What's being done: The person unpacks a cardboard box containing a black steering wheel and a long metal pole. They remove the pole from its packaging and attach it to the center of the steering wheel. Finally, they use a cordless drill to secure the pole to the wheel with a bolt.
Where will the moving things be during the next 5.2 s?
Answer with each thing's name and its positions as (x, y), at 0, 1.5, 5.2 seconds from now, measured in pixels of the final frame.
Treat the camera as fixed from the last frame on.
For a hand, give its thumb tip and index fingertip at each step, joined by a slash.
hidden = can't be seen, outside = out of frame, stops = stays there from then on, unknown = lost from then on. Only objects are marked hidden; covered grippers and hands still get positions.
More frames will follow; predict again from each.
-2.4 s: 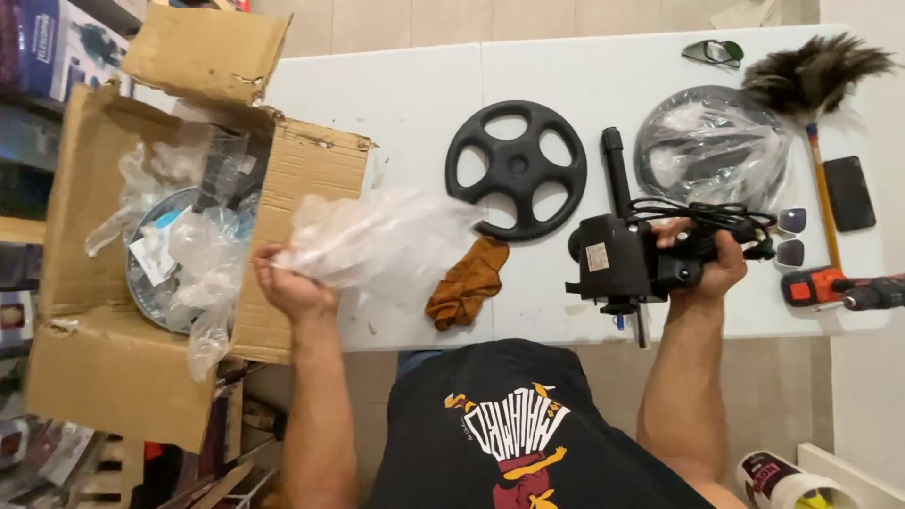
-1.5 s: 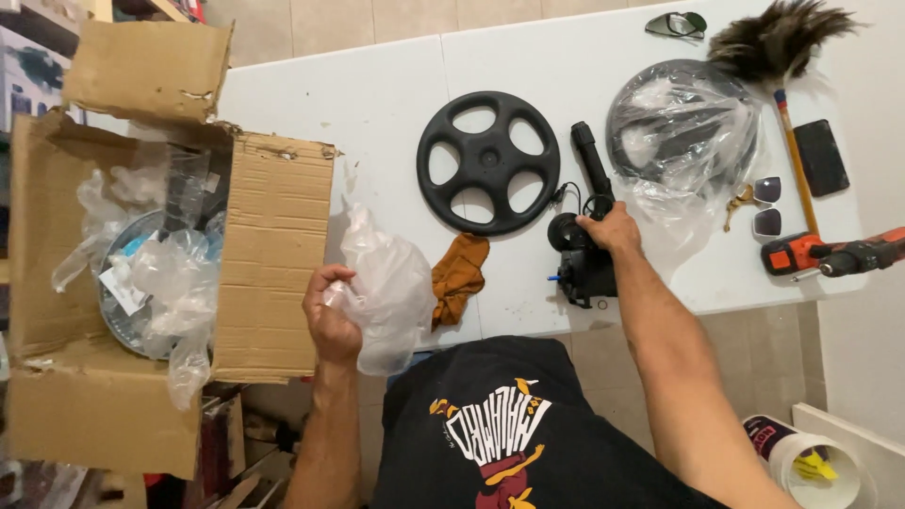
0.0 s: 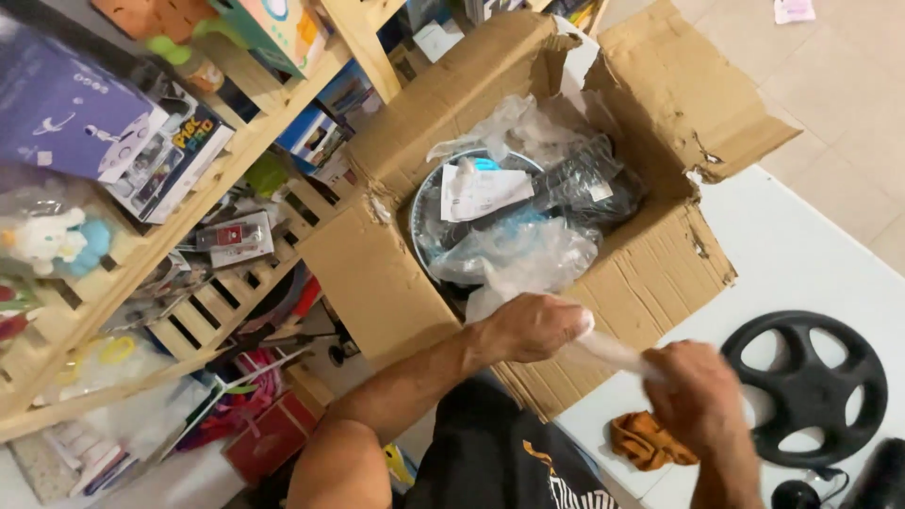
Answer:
clear plastic bag: (608, 348) (503, 289) (489, 279)
left hand: (587, 326)/(570, 332) (507, 305)/(506, 296) (468, 117)/(496, 119)
right hand: (651, 375)/(646, 368) (531, 293)/(533, 283) unknown

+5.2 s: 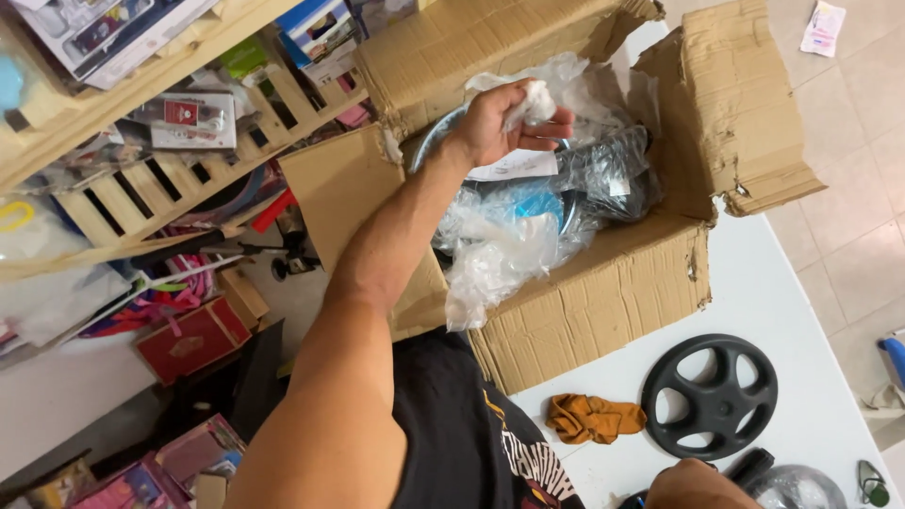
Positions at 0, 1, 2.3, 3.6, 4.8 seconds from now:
clear plastic bag: (495, 262) (495, 262) (532, 216) (493, 249) (499, 247)
small white plastic packet: (534, 103) (665, 294) outside hidden hidden
left hand: (527, 90)/(557, 103) (625, 273)/(647, 261) (508, 252)/(493, 242) (479, 237)/(485, 221) (438, 199)/(439, 198)

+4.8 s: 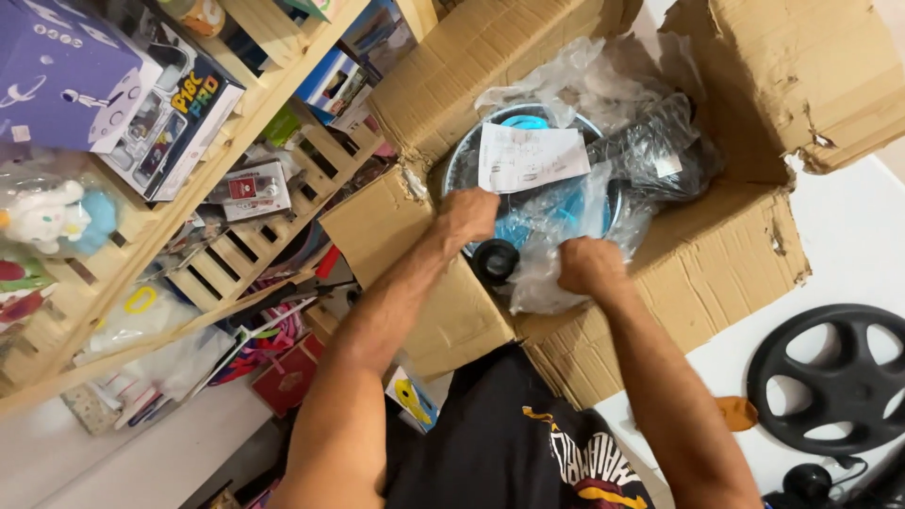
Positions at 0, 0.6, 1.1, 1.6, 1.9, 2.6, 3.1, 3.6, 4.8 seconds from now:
clear plastic bag: (554, 254) (571, 261) (557, 265) (557, 270) (555, 268) (560, 257) (571, 249) (575, 258) (575, 258)
white printed paper sheet: (530, 157) (530, 157) (549, 153) (551, 117) (550, 129) (515, 169) stops
open cardboard box: (587, 177) (587, 177) (587, 177) (587, 177) (587, 177) (587, 177) (560, 187) (566, 179) (685, 262)
left hand: (483, 218)/(485, 216) (500, 219)/(501, 205) (514, 200)/(521, 172) (514, 142)/(509, 140) (515, 151)/(508, 158) (536, 251)/(538, 206) (536, 301)/(552, 270) (523, 357)/(559, 300) (578, 389)/(590, 364)
right hand: (569, 274)/(575, 264) (586, 249)/(599, 224) (561, 237)/(582, 215) (566, 233)/(591, 221) (559, 241)/(597, 229) (572, 285)/(594, 217) (707, 345)/(655, 338) (706, 382)/(668, 346) outside

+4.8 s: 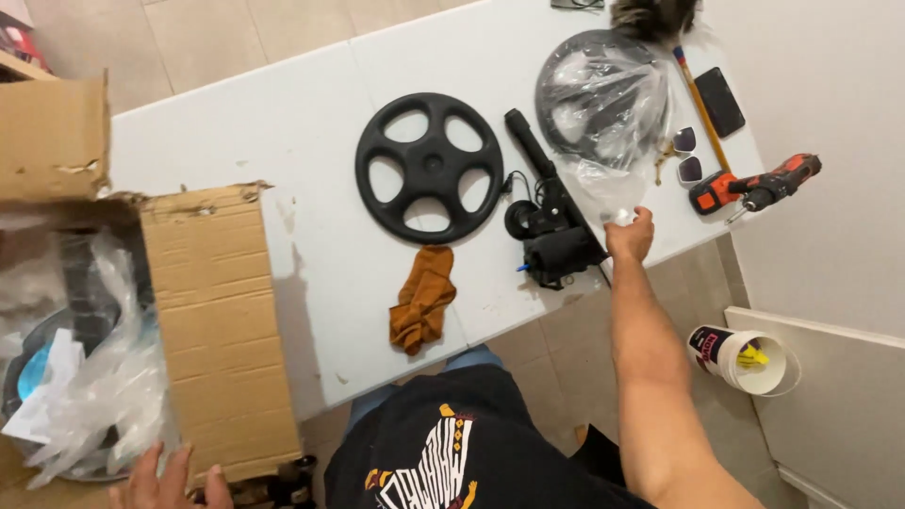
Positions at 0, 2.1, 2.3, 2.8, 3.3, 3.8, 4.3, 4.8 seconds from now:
black motor unit with cord: (560, 252) (560, 252) (560, 252) (560, 252) (560, 252) (561, 254) (557, 253) (526, 267)
plastic-wrapped black wheel: (602, 99) hidden (30, 281) (61, 420) (95, 406) stops
orange cloth: (423, 300) (423, 300) (423, 300) (423, 300) (423, 300) (438, 279) (413, 296) (369, 314)
open cardboard box: (106, 332) (109, 369) (110, 424) (106, 363) stops
left hand: (213, 467)/(189, 448) (291, 434)/(247, 418) (287, 445)/(242, 425) (265, 472)/(243, 441) (308, 416)/(294, 398) (436, 308)/(437, 297) (396, 303)/(391, 283) (360, 311)/(345, 309)

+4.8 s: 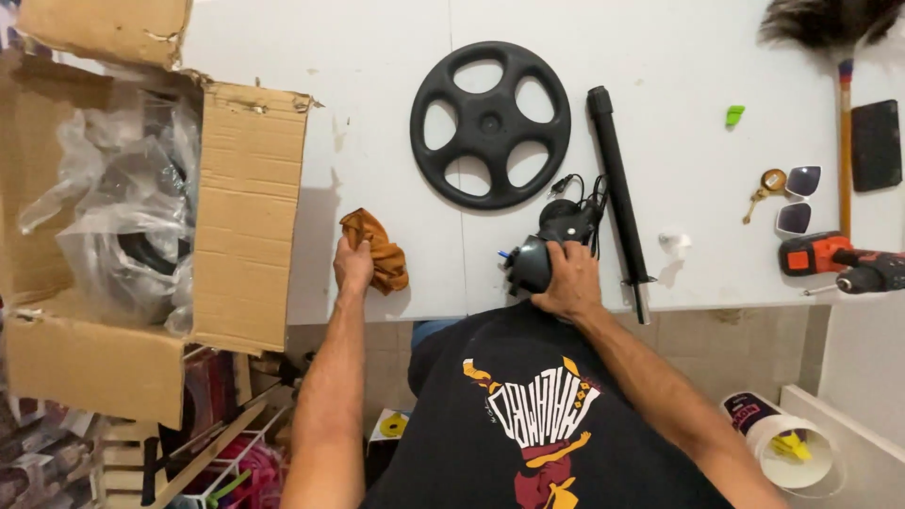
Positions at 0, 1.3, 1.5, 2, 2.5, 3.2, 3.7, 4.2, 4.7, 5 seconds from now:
black motor unit with cord: (546, 259) (718, 143) (718, 80) (681, 67) (665, 94) stops
black five-spoke wheel: (491, 124) (491, 124) (491, 124) (491, 124) (491, 124) (460, 159) (454, 186) stops
small white plastic packet: (674, 243) (674, 243) (674, 243) (674, 243) (674, 243) (674, 243) (666, 240) (560, 261) (543, 248) (533, 243)
left hand: (367, 244)/(357, 237) (445, 281)/(436, 257) (442, 285)/(433, 260) (440, 307)/(430, 281) (470, 261)/(465, 236) (466, 246)/(465, 229) (483, 270)/(481, 258) (552, 275)/(556, 252) (525, 271)/(528, 245) (526, 271)/(528, 248)
right hand: (537, 297)/(549, 245) (735, 185)/(740, 114) (732, 114)/(770, 69) (659, 90)/(713, 64) (648, 154)/(686, 132) (619, 271)/(640, 255) (668, 249)/(694, 239) (552, 270)/(560, 247) (544, 257)/(578, 253) (526, 268)/(536, 246)

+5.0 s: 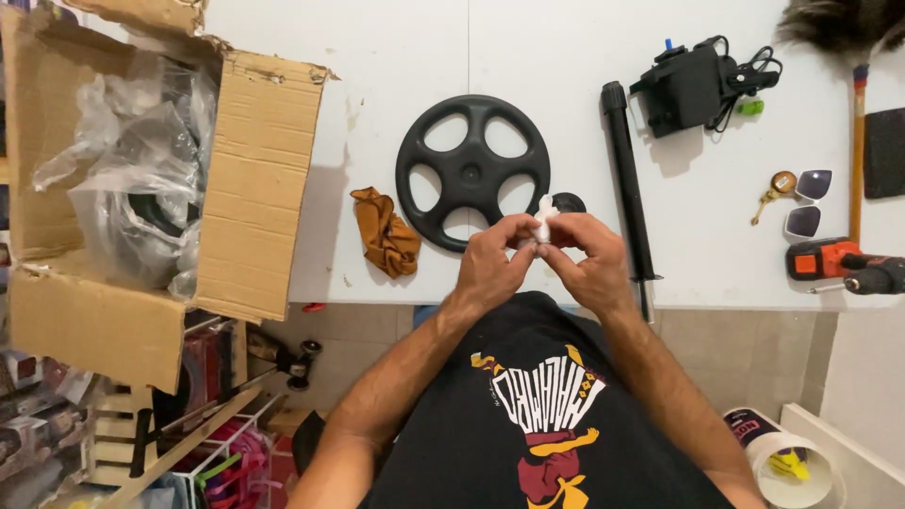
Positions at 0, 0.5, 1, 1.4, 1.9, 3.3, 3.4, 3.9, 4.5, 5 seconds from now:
small white plastic packet: (543, 223) (539, 232) (551, 237) (558, 234) (404, 251) (373, 339) (383, 333) (430, 270) (381, 237) (406, 295)
left hand: (535, 247)/(539, 224) (534, 239)/(539, 227) (541, 232)/(543, 231) (544, 237)/(550, 228) (469, 238)/(477, 226) (468, 256)/(462, 260) (470, 254)/(462, 259) (475, 229)/(479, 224) (432, 212)/(431, 208) (457, 248)/(452, 235)
right hand: (536, 243)/(547, 221) (542, 242)/(544, 227) (550, 242)/(548, 229) (557, 238)/(551, 228) (489, 241)/(485, 232) (477, 257)/(478, 249) (480, 262)/(476, 247) (497, 238)/(497, 236) (524, 225)/(527, 224) (477, 224)/(479, 233)

